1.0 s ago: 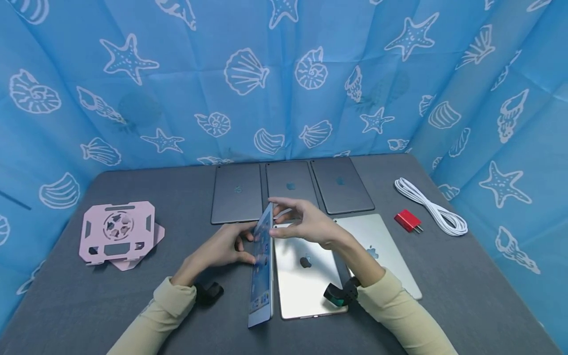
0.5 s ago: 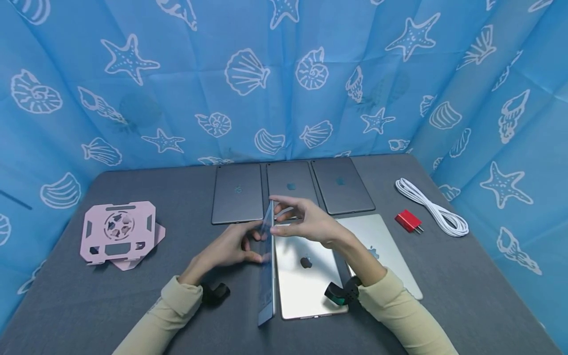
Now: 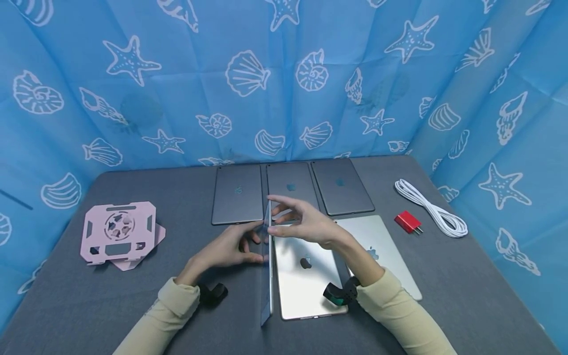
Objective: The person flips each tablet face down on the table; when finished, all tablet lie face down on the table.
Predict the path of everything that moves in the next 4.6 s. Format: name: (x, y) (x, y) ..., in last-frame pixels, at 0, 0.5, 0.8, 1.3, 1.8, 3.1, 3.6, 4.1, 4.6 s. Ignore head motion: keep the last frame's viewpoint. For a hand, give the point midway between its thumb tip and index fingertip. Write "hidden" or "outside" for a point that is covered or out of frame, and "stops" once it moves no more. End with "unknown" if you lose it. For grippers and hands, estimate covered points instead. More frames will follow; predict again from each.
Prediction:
silver tablet: (267, 262) (262, 261) (255, 264) (248, 265) (241, 267) (233, 275) stops
left hand: (269, 239) (263, 212) (261, 215) (251, 217) (238, 219) (219, 241) (219, 244) (222, 246) (224, 246)
right hand: (275, 214) (269, 215) (264, 224) (263, 236) (261, 240) (259, 250) stops

